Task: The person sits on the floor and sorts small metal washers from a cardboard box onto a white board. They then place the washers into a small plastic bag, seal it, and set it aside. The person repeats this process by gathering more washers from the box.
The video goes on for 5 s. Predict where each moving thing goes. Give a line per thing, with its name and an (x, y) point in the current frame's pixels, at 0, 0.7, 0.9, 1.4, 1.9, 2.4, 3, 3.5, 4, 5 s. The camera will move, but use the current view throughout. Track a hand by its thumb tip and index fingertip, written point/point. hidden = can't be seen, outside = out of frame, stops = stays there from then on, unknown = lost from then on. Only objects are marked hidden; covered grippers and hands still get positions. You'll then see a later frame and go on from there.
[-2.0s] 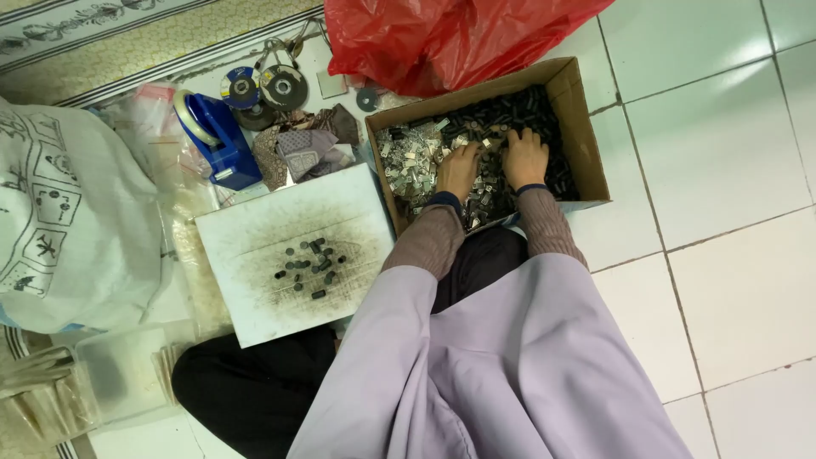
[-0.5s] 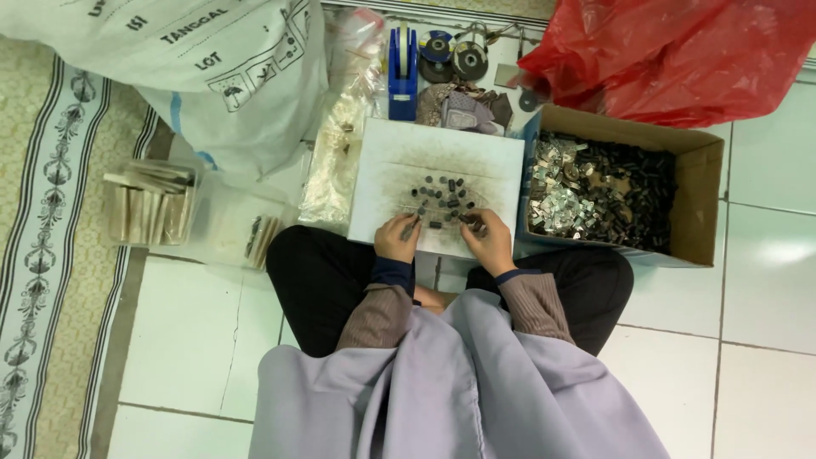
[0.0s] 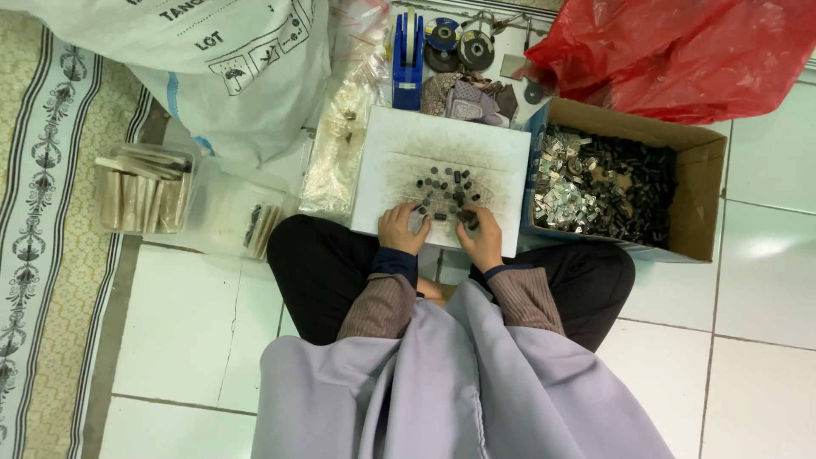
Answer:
small clear plastic bag: hidden hidden hidden hidden hidden hidden (391, 192) (421, 186) (415, 163) (410, 178)
left hand: (430, 216)/(418, 204) (445, 224)/(429, 196) (438, 211)/(431, 205) (442, 205)/(431, 201) (348, 168)/(341, 155) (347, 186)/(351, 185) (378, 211)/(382, 213) (385, 200)/(376, 183) (406, 189)/(405, 183) (395, 177)/(392, 151)
right hand: (461, 219)/(464, 207) (474, 216)/(490, 196) (474, 213)/(485, 189) (464, 199)/(475, 177) (398, 185)/(395, 173) (367, 164)/(362, 149) (414, 198)/(386, 170) (444, 158)/(438, 156) (411, 204)/(411, 185) (432, 167)/(431, 155)

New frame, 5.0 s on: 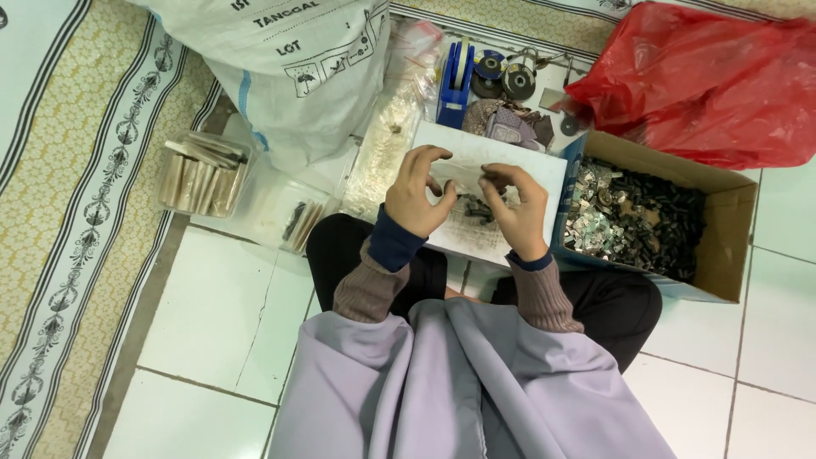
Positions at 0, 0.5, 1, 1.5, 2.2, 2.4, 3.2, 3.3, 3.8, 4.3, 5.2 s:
small clear plastic bag: (462, 185) (463, 197) (450, 184) (448, 181) (418, 181) (437, 175) (445, 154) (441, 163) (444, 175) (452, 167) (444, 168)
left hand: (447, 183)/(449, 158) (450, 191)/(448, 184) (428, 170)/(420, 169) (436, 165)/(430, 167) (407, 157)/(403, 149) (411, 155)/(407, 148) (408, 148)/(407, 141) (415, 159)/(412, 156) (418, 166)/(418, 160) (428, 166)/(427, 160) (421, 168)/(420, 163)
right hand: (483, 177)/(484, 165) (476, 180)/(480, 173) (452, 192)/(449, 183) (458, 180)/(461, 169) (478, 208)/(476, 194) (478, 195)/(476, 185) (514, 177)/(514, 167) (493, 195)/(491, 181) (463, 210)/(460, 206) (479, 184)/(479, 176) (480, 188)/(475, 177)

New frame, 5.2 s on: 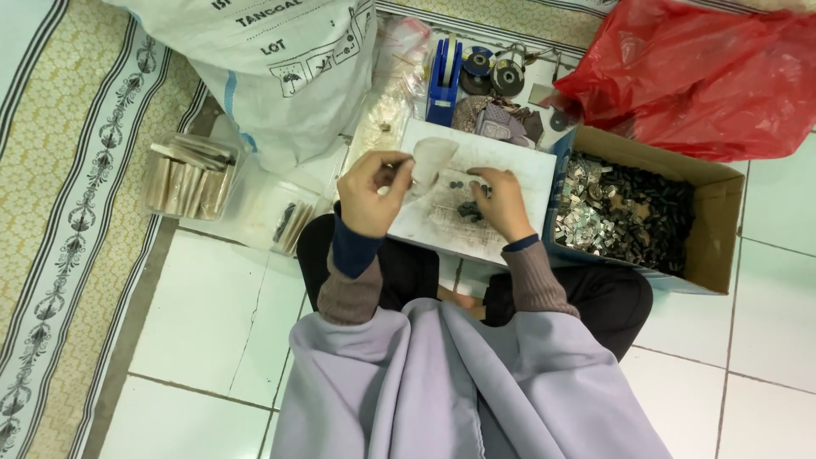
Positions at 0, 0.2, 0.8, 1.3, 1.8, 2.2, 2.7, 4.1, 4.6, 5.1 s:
small clear plastic bag: (431, 162) (431, 177) (429, 177) (435, 174) (432, 177) (444, 177) (455, 186) (463, 185) (471, 171) (463, 201)
left hand: (408, 162)/(406, 157) (400, 157)/(398, 153) (403, 159)/(403, 154) (423, 165)/(424, 160) (403, 158)/(402, 153) (416, 171)/(415, 165) (431, 172)/(433, 169) (455, 171)/(457, 168) (441, 162)/(442, 159) (439, 184)/(439, 175)
right hand: (470, 182)/(465, 172) (453, 197)/(451, 193) (455, 189)/(453, 181) (447, 166)/(440, 161) (494, 181)/(492, 165) (478, 202)/(478, 187) (486, 191)/(485, 188) (484, 194)/(471, 172) (532, 176)/(526, 156) (485, 220)/(478, 194)

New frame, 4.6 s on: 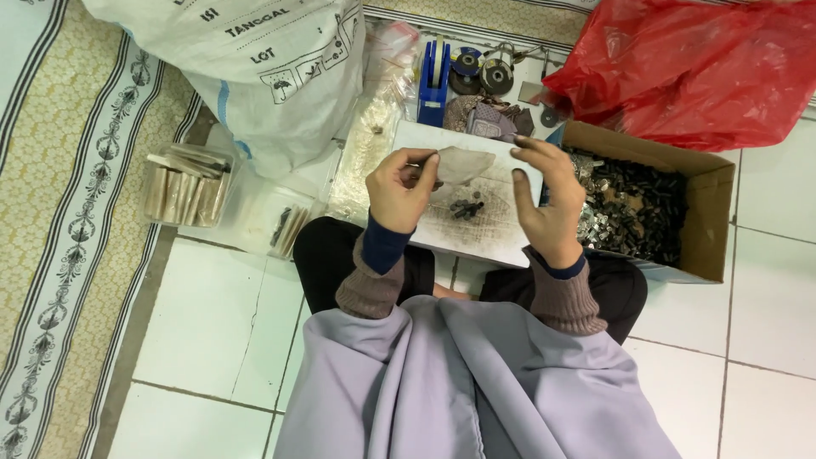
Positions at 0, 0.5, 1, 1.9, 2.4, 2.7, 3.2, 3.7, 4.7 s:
small clear plastic bag: (462, 164) (454, 194) (448, 175) (449, 186) (431, 175) (433, 193) (445, 188) (457, 189) (444, 197)
bunch of small dark metal washers: (467, 207) (467, 207) (467, 207) (467, 207) (467, 207) (467, 208) (467, 210) (493, 179) (425, 201)
left hand: (431, 157)/(432, 154) (429, 179)/(429, 169) (419, 167)/(419, 162) (435, 175)/(436, 171) (403, 154)/(402, 148) (406, 178)/(405, 170) (421, 176)/(422, 169) (435, 174)/(436, 171) (410, 164)/(410, 159)
right hand: (521, 167)/(513, 147) (481, 216)/(472, 190) (473, 217)/(468, 204) (462, 187)/(453, 168) (462, 213)/(455, 194) (462, 220)/(451, 208) (466, 218)/(463, 205) (487, 190)/(495, 172) (486, 188)/(489, 172)

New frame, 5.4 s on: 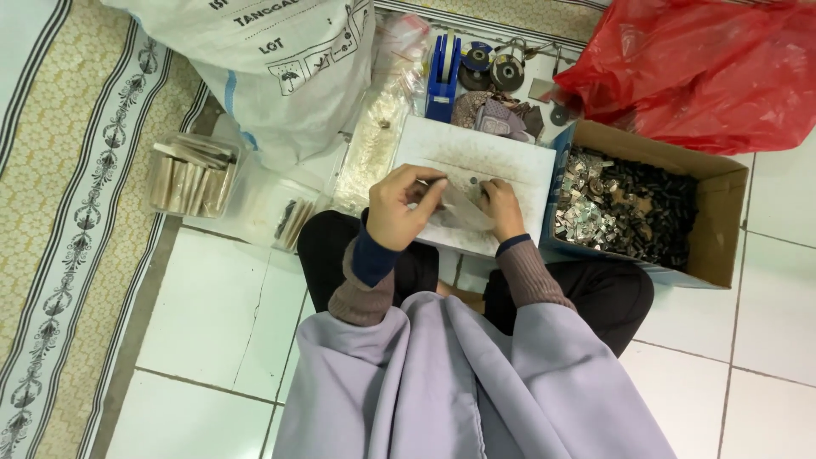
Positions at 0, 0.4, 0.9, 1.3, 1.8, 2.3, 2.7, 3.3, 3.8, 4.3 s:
small clear plastic bag: (462, 209) (422, 217) (456, 180) (470, 202) (474, 196) (446, 243) (463, 204) (492, 143) (443, 162) (456, 147)
bunch of small dark metal washers: (431, 222) (426, 236) hidden hidden hidden hidden (443, 203) (467, 209) (476, 199) (475, 199)
left hand: (442, 180)/(442, 173) (409, 169)/(410, 164) (430, 171)/(431, 166) (451, 178)/(451, 172) (449, 175)/(451, 169) (443, 225)/(444, 214) (437, 183)/(439, 175) (464, 219)/(463, 185) (487, 212)/(486, 189) (483, 214)/(480, 186)
right hand: (483, 195)/(482, 184) (479, 190)/(476, 177) (475, 186)/(479, 182) (483, 186)/(496, 173) (493, 183)/(498, 166) (512, 174)/(520, 154) (476, 230)/(473, 172) (466, 182)/(459, 191) (480, 202)/(484, 186) (490, 194)/(491, 181)

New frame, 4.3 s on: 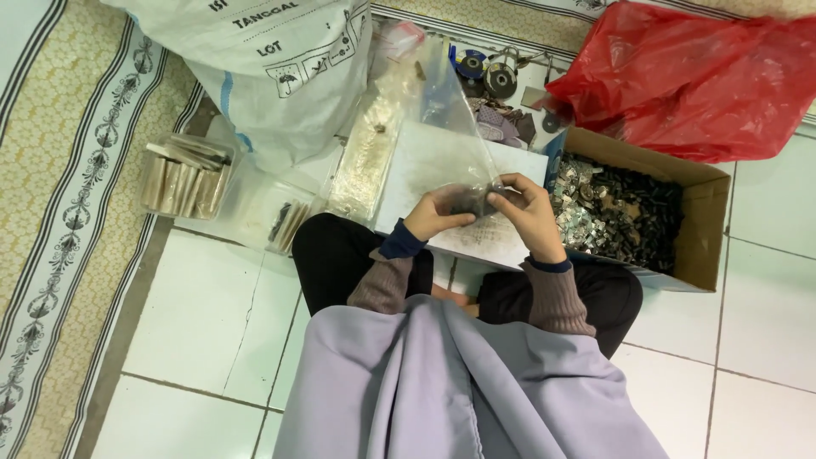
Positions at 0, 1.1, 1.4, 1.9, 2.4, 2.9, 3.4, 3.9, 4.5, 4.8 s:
small clear plastic bag: (453, 150) (479, 154) (480, 164) (472, 166) (457, 177) (457, 165) (468, 165) (466, 144) (498, 131) (495, 154)
left hand: (478, 217)/(475, 190) (468, 203)/(464, 176) (477, 219)/(477, 183) (487, 232)/(485, 200) (483, 228)/(472, 181) (483, 220)/(476, 187) (481, 219)/(479, 193) (492, 209)/(476, 191) (481, 201)/(481, 177) (482, 207)/(478, 179)
right hand: (486, 198)/(487, 184) (498, 199)/(504, 179) (493, 211)/(506, 170) (488, 202)/(503, 167) (482, 212)/(493, 169) (487, 211)/(487, 187) (485, 211)/(484, 201) (502, 189)/(498, 190) (523, 176)/(519, 172) (486, 213)/(497, 168)

